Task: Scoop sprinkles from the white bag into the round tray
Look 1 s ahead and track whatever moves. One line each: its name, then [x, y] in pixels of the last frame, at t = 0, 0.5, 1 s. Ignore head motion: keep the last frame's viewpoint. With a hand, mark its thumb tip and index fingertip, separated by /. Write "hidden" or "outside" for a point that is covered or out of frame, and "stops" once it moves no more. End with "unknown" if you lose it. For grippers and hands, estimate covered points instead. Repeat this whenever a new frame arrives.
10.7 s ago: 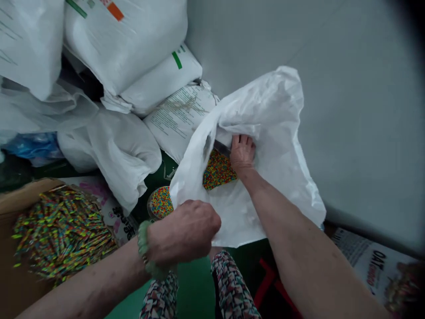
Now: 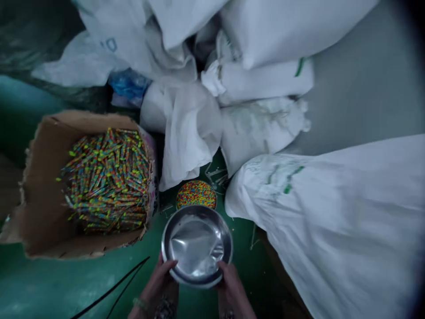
shallow steel bowl: [197, 246] [265, 267] outside
open white bag of sprinkles: [342, 217] [342, 217] [325, 243]

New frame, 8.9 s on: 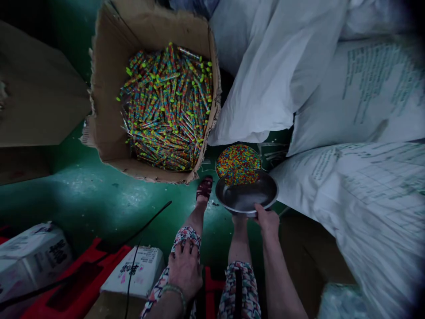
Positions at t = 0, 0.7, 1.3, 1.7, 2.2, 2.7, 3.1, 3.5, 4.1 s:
shallow steel bowl: [246, 191] [250, 189] [251, 186] [257, 186] [255, 189] [251, 193] [249, 194] [249, 193] [256, 203]
right hand: [255, 204]/[256, 210] [256, 199]/[271, 202] [255, 193]/[275, 195] [261, 193]/[290, 192] [261, 195]/[287, 189] [254, 195]/[280, 190] [252, 198]/[281, 195] [254, 198]/[283, 200] [267, 217]/[289, 216]

